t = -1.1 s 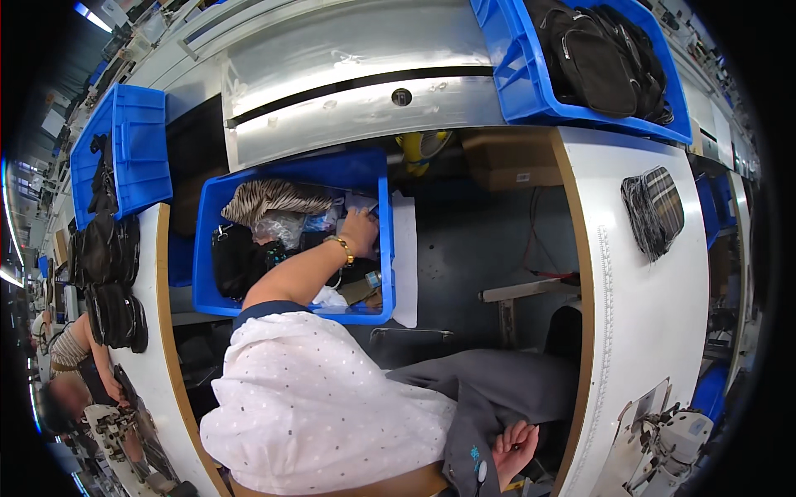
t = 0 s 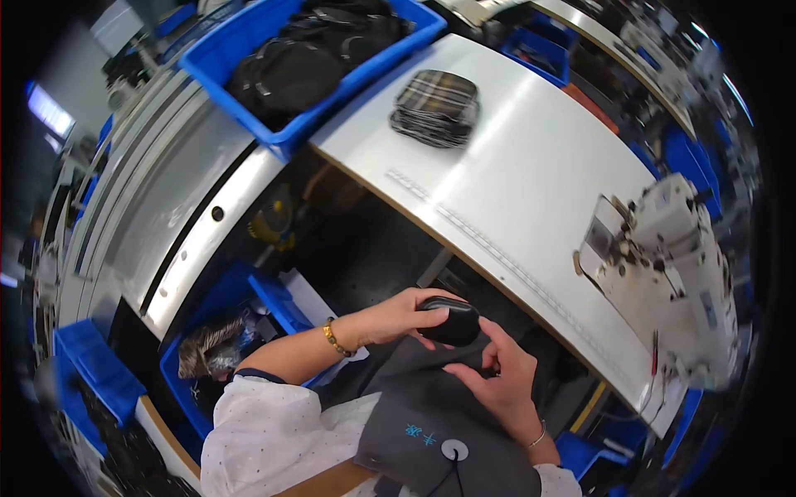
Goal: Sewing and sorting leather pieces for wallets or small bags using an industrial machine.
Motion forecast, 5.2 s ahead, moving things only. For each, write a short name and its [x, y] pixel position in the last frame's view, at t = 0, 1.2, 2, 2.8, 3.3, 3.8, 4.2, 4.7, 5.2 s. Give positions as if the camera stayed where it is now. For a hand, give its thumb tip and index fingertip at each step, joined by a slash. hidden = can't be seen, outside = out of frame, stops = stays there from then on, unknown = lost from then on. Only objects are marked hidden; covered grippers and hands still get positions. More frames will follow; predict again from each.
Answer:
black oval earbud case: [449, 321] [509, 367] [504, 368] [497, 388] [494, 397] [487, 408] [485, 400] [483, 393] [490, 394]
left hand: [445, 305]/[461, 304] [523, 322]/[533, 354] [515, 328]/[532, 362] [508, 359]/[513, 390] [506, 366]/[517, 387] [507, 381]/[513, 402] [499, 374]/[509, 396] [494, 366]/[509, 390] [500, 369]/[515, 389]
right hand: [454, 368]/[479, 328] [505, 382]/[534, 363] [507, 388]/[531, 354] [526, 384]/[533, 371] [505, 416]/[512, 381] [508, 420]/[510, 393] [509, 416]/[508, 388] [520, 391]/[528, 373] [520, 395]/[525, 379]

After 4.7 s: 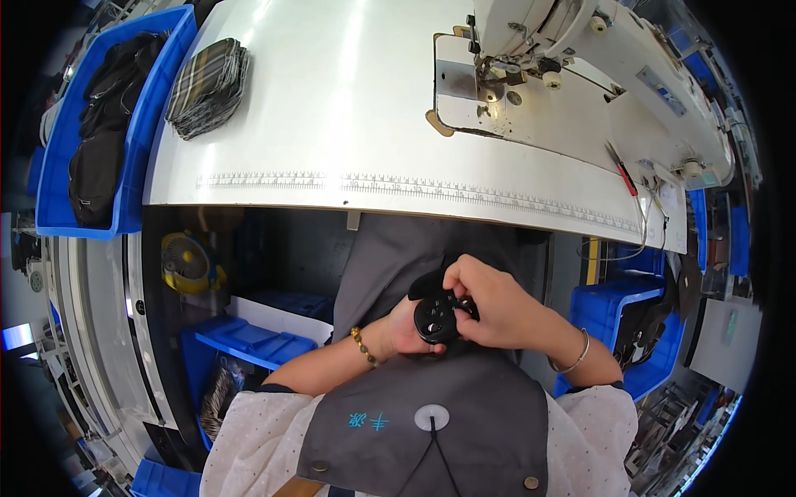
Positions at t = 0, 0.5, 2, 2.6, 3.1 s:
black oval earbud case: [437, 317] [440, 317] [440, 325] [433, 300] [428, 294]
left hand: [432, 282]/[463, 300] [438, 284]/[465, 298] [418, 260]/[483, 296] [429, 268]/[476, 281] [425, 266]/[467, 281]
right hand: [461, 305]/[455, 284] [466, 308]/[457, 290] [456, 320]/[462, 304] [485, 295]/[498, 281] [482, 307]/[491, 292]

